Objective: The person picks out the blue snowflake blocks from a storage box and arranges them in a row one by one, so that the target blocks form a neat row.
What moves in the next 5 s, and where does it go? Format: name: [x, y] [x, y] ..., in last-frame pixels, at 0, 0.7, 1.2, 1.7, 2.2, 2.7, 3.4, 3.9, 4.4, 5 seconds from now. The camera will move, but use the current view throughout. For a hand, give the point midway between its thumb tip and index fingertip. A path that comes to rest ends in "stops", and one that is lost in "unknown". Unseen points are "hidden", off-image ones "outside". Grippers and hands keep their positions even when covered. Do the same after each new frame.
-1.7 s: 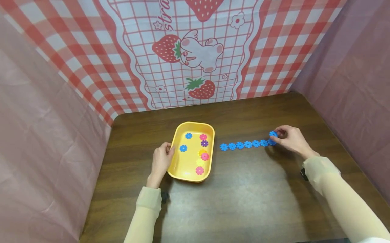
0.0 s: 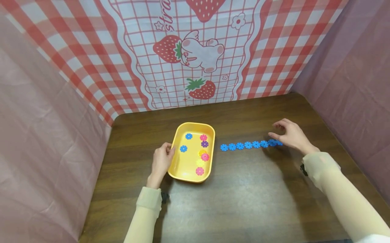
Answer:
blue snowflake block: [183, 148] [183, 148] [183, 148] [183, 148] [183, 149] [183, 150] [183, 147] [193, 141] [208, 132] [231, 127]
right hand: [273, 131] [233, 117] [202, 129] [188, 144] [186, 149] [187, 150] [186, 147] [195, 142] [210, 132] [232, 128]

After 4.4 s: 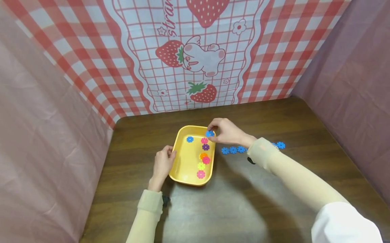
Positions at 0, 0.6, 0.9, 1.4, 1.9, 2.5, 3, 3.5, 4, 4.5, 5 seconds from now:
blue snowflake block: [210, 134] [232, 129] [245, 127] [266, 128] [282, 132] [289, 140] [289, 142] stops
right hand: [211, 135] [233, 131] [246, 129] [267, 129] [282, 133] [290, 139] [290, 142] [290, 142] [287, 134] [262, 124] [225, 124]

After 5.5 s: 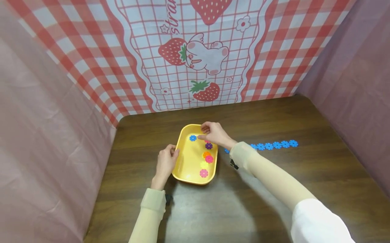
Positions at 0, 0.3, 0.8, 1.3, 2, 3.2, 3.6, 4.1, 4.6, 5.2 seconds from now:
blue snowflake block: [193, 138] [193, 138] [192, 139] [190, 144] [189, 145] [212, 132] [229, 127] [256, 124] [279, 128] [296, 135]
right hand: [203, 132] [198, 135] [195, 139] [193, 144] [192, 147] [215, 133] [232, 129] [259, 126] [281, 130] [299, 136]

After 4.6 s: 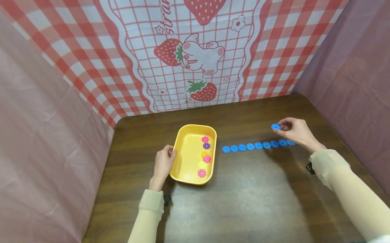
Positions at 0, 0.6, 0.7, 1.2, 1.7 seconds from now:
blue snowflake block: [275, 127] [293, 134] [296, 135] [298, 139] [300, 141]
right hand: [278, 128] [296, 135] [298, 135] [301, 139] [301, 141]

